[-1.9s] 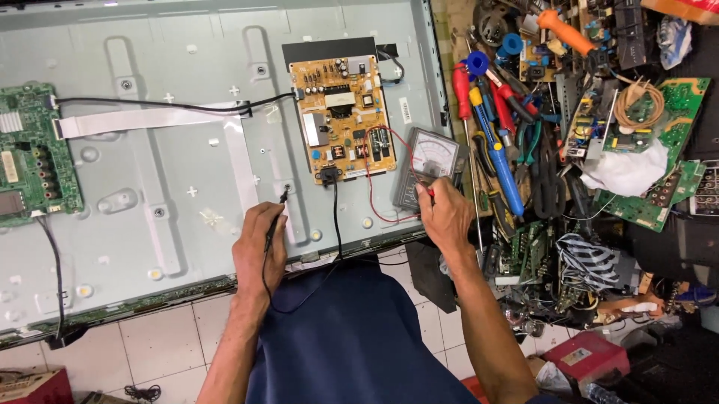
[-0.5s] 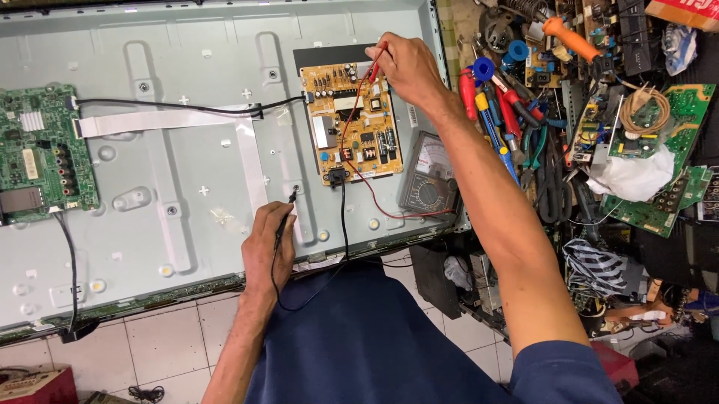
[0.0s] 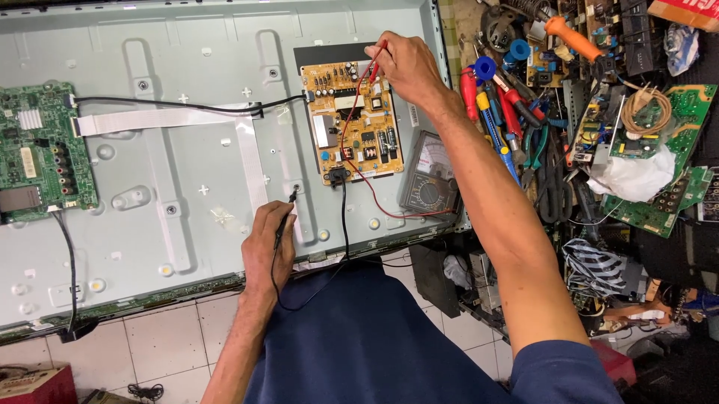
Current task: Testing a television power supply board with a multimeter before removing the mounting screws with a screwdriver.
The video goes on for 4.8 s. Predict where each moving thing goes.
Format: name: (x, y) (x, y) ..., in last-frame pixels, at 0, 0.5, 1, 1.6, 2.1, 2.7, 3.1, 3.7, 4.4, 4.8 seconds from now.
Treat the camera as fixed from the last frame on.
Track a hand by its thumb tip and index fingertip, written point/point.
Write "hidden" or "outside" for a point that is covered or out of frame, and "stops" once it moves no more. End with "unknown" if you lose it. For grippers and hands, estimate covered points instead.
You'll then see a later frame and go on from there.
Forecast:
red test probe: (375, 65) (375, 65) (375, 68) (374, 67) (373, 66) (374, 67) (372, 68) (340, 87) (336, 89) (334, 91)
right hand: (367, 50)/(378, 61) (367, 51)/(378, 60) (367, 53)/(375, 61) (366, 52)/(373, 59) (367, 52)/(374, 60) (367, 52)/(373, 60) (368, 51)/(373, 59) (336, 83)/(339, 86) (326, 88)/(329, 87) (325, 90)/(327, 85)

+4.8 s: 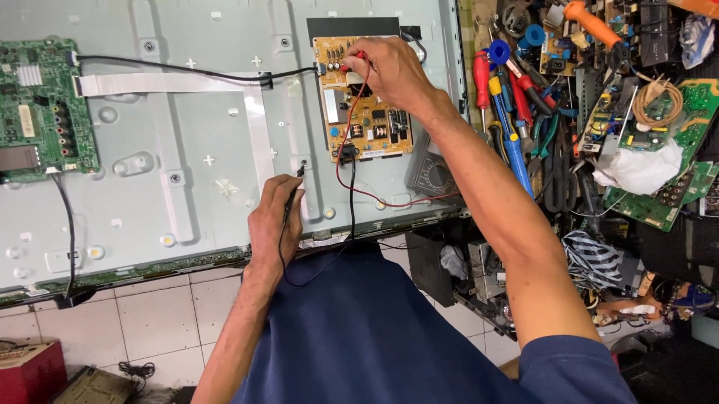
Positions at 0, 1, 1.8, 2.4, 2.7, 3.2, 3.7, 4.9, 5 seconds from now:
red test probe: (352, 64) (353, 63) (492, 183) (456, 187) (463, 190) (434, 245) (479, 247) (529, 235) (528, 234)
black test probe: (293, 191) (294, 193) (298, 189) (298, 195) (302, 198) (404, 249) (428, 218) (484, 201) (484, 200)
left hand: (300, 192)/(303, 181) (301, 192)/(302, 182) (306, 187)/(307, 182) (308, 188)/(308, 183) (311, 196)/(312, 188) (401, 244)/(394, 216) (275, 297)/(287, 309) (248, 254)/(250, 251) (246, 252)/(249, 249)
right hand: (342, 62)/(344, 58) (345, 72)/(342, 65) (475, 166)/(473, 165) (443, 180)/(444, 176) (445, 178)/(445, 174) (412, 238)/(401, 221) (445, 246)/(431, 221) (500, 227)/(491, 201) (500, 227)/(492, 200)

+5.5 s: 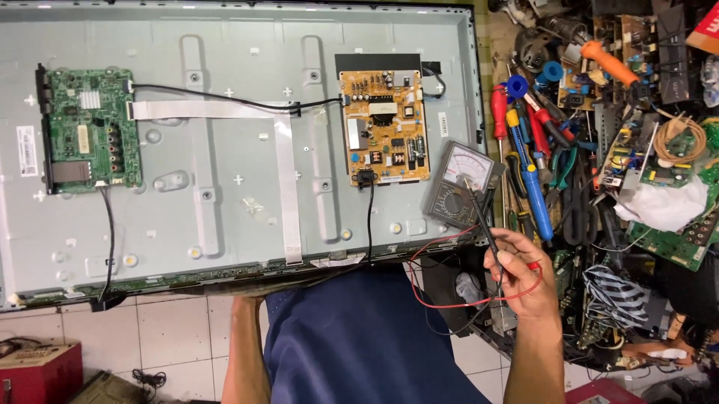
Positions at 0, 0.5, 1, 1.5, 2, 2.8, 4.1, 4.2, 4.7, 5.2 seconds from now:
grey analog multimeter: (460, 185) (460, 185) (460, 185) (460, 185) (460, 185) (460, 185) (490, 209) (488, 206) (484, 158) (475, 154)
red test probe: (531, 266) (532, 267) (536, 265) (530, 269) (542, 284) hidden hidden hidden hidden hidden
black test probe: (486, 230) (487, 228) (507, 225) (515, 224) (512, 239) hidden hidden hidden hidden hidden
left hand: (267, 273)/(271, 271) (259, 281)/(264, 278) (256, 284)/(266, 282) (261, 299)/(259, 292) (295, 308)/(301, 309) (390, 284)/(391, 285) (479, 241)/(470, 219) (483, 246)/(459, 209) (333, 220)/(340, 217) (330, 223)/(331, 215)
right hand: (503, 256)/(496, 231) (503, 256)/(495, 232) (510, 256)/(505, 229) (507, 260)/(509, 234) (510, 278)/(513, 248) (471, 315)/(467, 308) (507, 244)/(503, 227) (511, 240)/(510, 227) (512, 182)/(515, 174) (499, 172)/(503, 169)

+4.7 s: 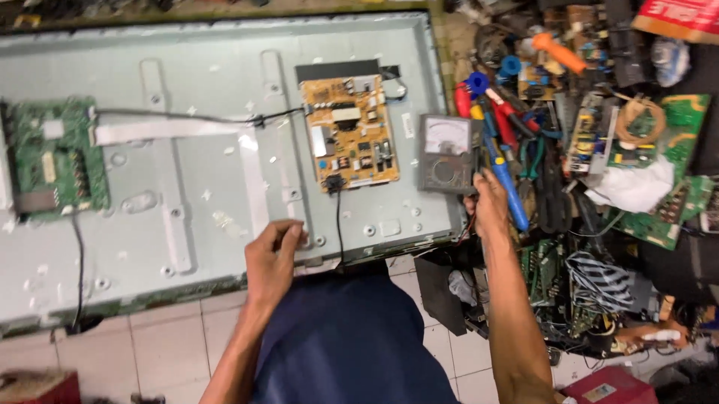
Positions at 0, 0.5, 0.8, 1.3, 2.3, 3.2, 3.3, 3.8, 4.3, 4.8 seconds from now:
black power cord: (338, 224) (338, 224) (338, 224) (336, 222) (359, 222) (114, 246) outside (317, 250) (180, 228) (308, 250)
left hand: (295, 228)/(302, 224) (294, 231)/(295, 223) (245, 257)/(246, 250) (258, 250)/(258, 241) (329, 223)/(330, 192) (115, 278)/(142, 286) outside (334, 317)/(312, 235) (136, 324)/(190, 329) (289, 338)/(296, 264)
right hand: (478, 174)/(482, 167) (465, 166)/(470, 163) (464, 168)/(470, 159) (337, 183)/(327, 175) (357, 159)/(352, 164) (328, 304)/(328, 302) (340, 300)/(341, 303) (332, 270)/(316, 280) (270, 345)/(260, 319) (342, 289)/(317, 301)

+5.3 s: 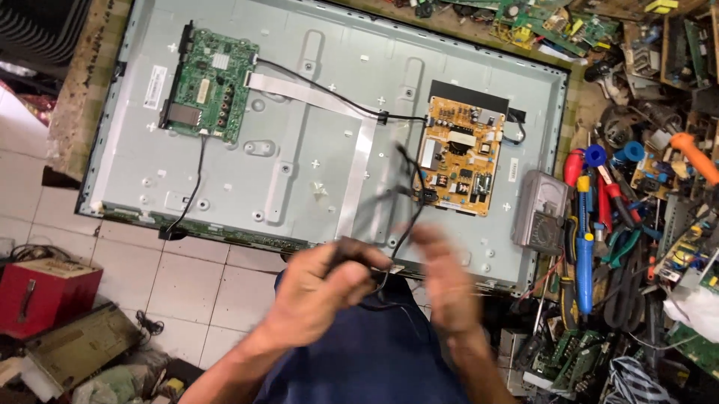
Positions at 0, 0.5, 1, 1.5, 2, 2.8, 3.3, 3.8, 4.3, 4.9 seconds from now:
grey analog multimeter: (541, 212) (541, 212) (541, 212) (541, 212) (541, 212) (541, 212) (557, 192) (561, 199) (561, 203) (561, 211)
black power cord: (399, 230) (348, 226) (309, 149) (299, 79) (322, 83) (310, 92) stops
long red-handled screwdriver: (573, 169) (573, 169) (573, 169) (573, 169) (573, 169) (573, 169) (573, 169) (573, 169) (652, 177) (698, 199)
left hand: (365, 267)/(381, 262) (370, 282)/(361, 230) (319, 182)/(306, 183) (313, 115)/(297, 102) (339, 112)/(326, 95) (460, 249)/(469, 236) (514, 238)/(532, 211) (523, 251)/(536, 221) (528, 254)/(537, 228) (422, 234)/(427, 221)
right hand: (435, 265)/(420, 229) (475, 265)/(460, 278) (368, 194)/(361, 175) (444, 257)/(438, 250) (574, 292)/(577, 293) (549, 233)/(571, 220) (539, 274)/(548, 266) (544, 268)/(551, 268) (618, 267)/(624, 268) (530, 209)/(511, 211)

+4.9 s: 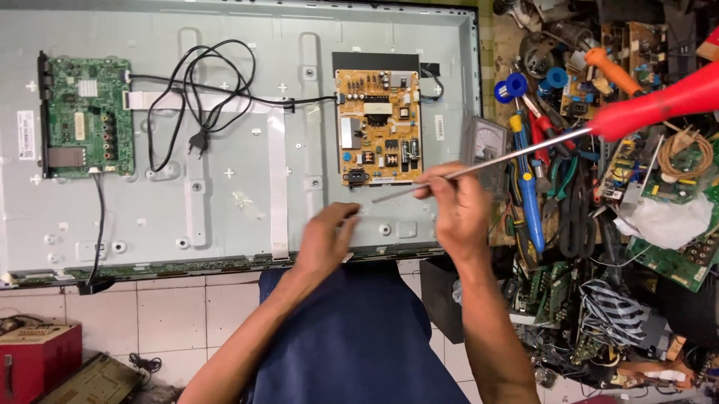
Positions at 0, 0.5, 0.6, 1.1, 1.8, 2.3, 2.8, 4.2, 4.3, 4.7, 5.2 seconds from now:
long red-handled screwdriver: (607, 123) (512, 127) (513, 129) (499, 138) (489, 75) (504, 84) (407, 114) (471, 124) (467, 121) (465, 111) (466, 127)
left hand: (356, 218)/(360, 204) (329, 224)/(331, 204) (329, 224)/(331, 206) (329, 208)/(334, 192) (475, 166)/(525, 70) (529, 133)/(527, 58) (365, 171)/(352, 180) (345, 181)/(341, 178) stops
right hand: (436, 175)/(421, 181) (374, 163)/(369, 164) (373, 164)/(369, 165) (367, 168)/(364, 169) (353, 174)/(351, 169) (525, 138)/(508, 137) (390, 172)/(360, 105) (364, 159)/(369, 152) (368, 163)/(371, 149) (360, 163)/(362, 155) (355, 168)/(358, 155)

